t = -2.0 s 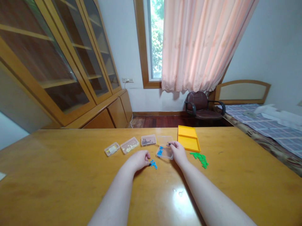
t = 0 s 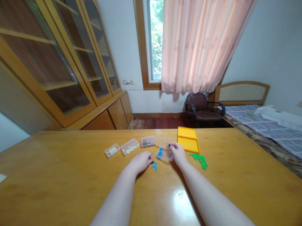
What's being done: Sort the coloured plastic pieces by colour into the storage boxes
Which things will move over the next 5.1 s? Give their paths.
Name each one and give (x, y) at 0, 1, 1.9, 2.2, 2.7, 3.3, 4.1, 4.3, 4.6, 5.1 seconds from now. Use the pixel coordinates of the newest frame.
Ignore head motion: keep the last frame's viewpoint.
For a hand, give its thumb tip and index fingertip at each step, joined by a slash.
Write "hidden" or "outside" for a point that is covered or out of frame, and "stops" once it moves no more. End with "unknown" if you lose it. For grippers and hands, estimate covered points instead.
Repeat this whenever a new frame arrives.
small blue plastic pieces: (155, 166) (155, 166) (159, 152) stops
left hand: (150, 161)/(151, 163) (153, 164)/(154, 163) (157, 154)/(160, 153) (157, 154)/(160, 149) (151, 159)/(149, 161) (151, 164)/(151, 166) (151, 161)/(152, 162) (154, 153)/(156, 151) (154, 160)/(155, 159) (152, 164)/(153, 165)

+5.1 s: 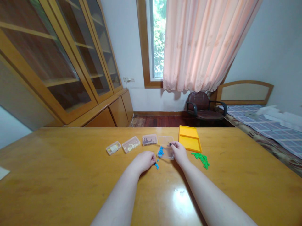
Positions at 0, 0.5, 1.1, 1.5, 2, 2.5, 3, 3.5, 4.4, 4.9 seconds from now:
left hand: (154, 162)/(154, 163) (157, 153)/(160, 150) (156, 161)/(156, 162) (158, 152)/(160, 152) (154, 167)/(157, 164) (155, 162)/(154, 163) (156, 152)/(157, 152) (156, 159)/(155, 160) (157, 170)/(156, 168) (158, 152)/(159, 153)

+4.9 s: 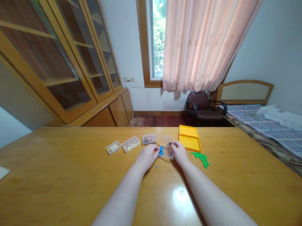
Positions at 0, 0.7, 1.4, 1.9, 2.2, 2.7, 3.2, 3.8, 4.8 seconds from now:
clear plastic box with hinged lid: (166, 151) (166, 151) (166, 150) (165, 150) (165, 149) (165, 151) (164, 153) (162, 148) (152, 151)
left hand: (158, 152)/(159, 152) (156, 166)/(156, 165) (162, 156)/(157, 138) (164, 158)/(154, 137) (165, 157)/(152, 136) (164, 153)/(150, 134) (161, 151)/(161, 141) (159, 146)/(156, 137) (165, 163)/(159, 148)
right hand: (170, 144)/(169, 144) (171, 144)/(169, 144) (171, 143)/(170, 142) (170, 144)/(167, 140) (175, 141)/(166, 140) (170, 143)/(167, 143) (166, 148)/(167, 142) (163, 151)/(164, 142) (163, 154)/(157, 150)

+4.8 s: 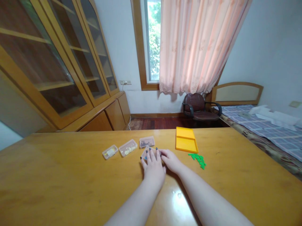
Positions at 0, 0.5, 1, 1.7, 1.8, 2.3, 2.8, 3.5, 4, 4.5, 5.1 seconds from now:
clear plastic box with hinged lid: (149, 154) (138, 155) (135, 158) stops
yellow hinged storage box: (186, 140) (186, 140) (186, 140) (186, 140) (186, 140) (178, 137) (166, 135) (166, 135) (171, 138) stops
pile of green plastic pieces: (199, 160) (199, 160) (199, 160) (197, 158) (196, 157) (190, 157) (177, 161) (165, 169) stops
left hand: (163, 166)/(157, 151) (153, 160)/(145, 151) (174, 168)/(175, 155) (182, 157)/(181, 146) (182, 154)/(180, 146) (172, 149)/(172, 149) (159, 149)/(160, 151) (158, 151)/(158, 153) (160, 152)/(161, 150) (161, 159)/(160, 159) (160, 155)/(159, 157)
right hand: (161, 157)/(154, 153) (171, 145)/(167, 144) (196, 142)/(200, 148) (198, 155)/(198, 152) (194, 157)/(199, 150) (186, 158)/(190, 149) (170, 164)/(172, 150) (174, 160)/(171, 151) (179, 144)/(176, 142) (182, 142)/(180, 141) (180, 143)/(179, 141)

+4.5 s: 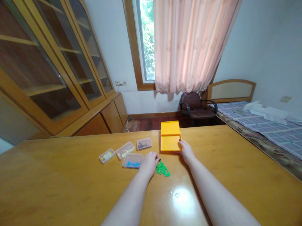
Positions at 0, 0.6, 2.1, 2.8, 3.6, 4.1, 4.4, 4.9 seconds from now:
left hand: (159, 160)/(158, 159) (158, 156)/(157, 157) (159, 154)/(161, 150) (164, 162)/(165, 162) (160, 155)/(162, 154) (157, 153)/(159, 151) (155, 155)/(156, 155) (157, 159)/(156, 160)

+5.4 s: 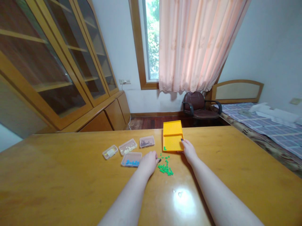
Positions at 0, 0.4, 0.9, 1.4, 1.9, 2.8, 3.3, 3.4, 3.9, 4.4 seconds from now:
left hand: (158, 160)/(156, 159) (155, 155)/(155, 156) (161, 151)/(162, 147) (160, 154)/(163, 153) (159, 153)/(160, 152) (160, 150)/(163, 146) (161, 155)/(160, 155) (160, 154)/(159, 155) (161, 151)/(162, 151) (162, 157)/(162, 157)

